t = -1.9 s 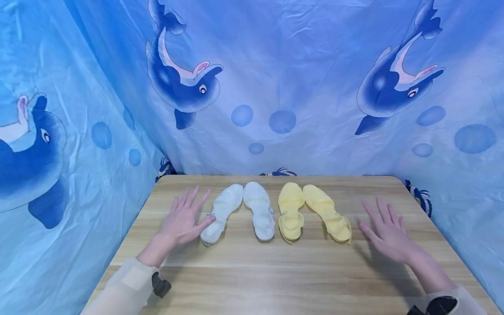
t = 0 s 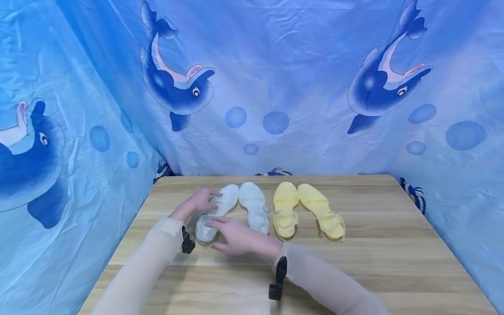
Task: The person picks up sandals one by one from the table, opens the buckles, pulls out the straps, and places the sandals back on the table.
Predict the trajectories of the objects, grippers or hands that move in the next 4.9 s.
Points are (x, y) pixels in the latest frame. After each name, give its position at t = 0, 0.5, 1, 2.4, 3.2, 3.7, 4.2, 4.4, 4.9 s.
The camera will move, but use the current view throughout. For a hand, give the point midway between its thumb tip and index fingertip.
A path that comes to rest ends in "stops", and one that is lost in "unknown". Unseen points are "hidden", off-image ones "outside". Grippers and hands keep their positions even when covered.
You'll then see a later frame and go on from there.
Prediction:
white sandal: (218, 211) (216, 215) (221, 224) (246, 259) stops
left hand: (215, 200) (210, 204) (206, 210) (221, 253) (234, 266) (246, 281) stops
right hand: (202, 236) (206, 245) (223, 250) (272, 286) (258, 274) (246, 280) (250, 280) stops

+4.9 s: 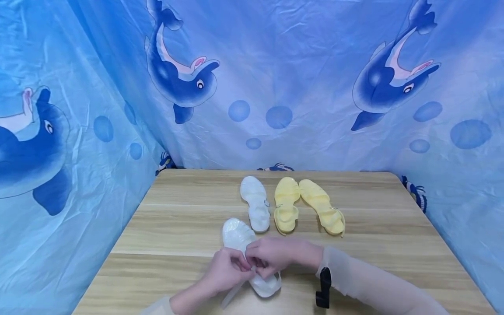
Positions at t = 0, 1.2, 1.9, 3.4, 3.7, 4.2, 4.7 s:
left hand: (247, 276) (246, 276) (245, 276) (246, 273) (246, 272) (246, 269) (247, 263)
right hand: (252, 271) (249, 268) (247, 271) (248, 265) (248, 264) (251, 260) (250, 254)

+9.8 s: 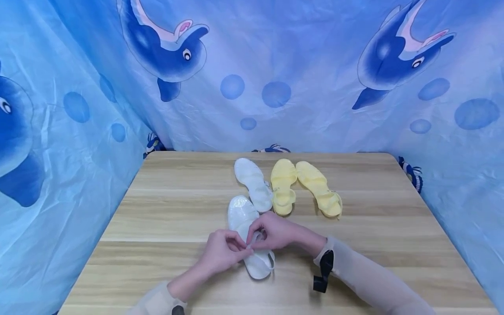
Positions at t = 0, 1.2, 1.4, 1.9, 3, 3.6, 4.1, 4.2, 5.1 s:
left hand: (245, 254) (243, 255) (242, 256) (243, 255) (227, 215) (247, 248) stops

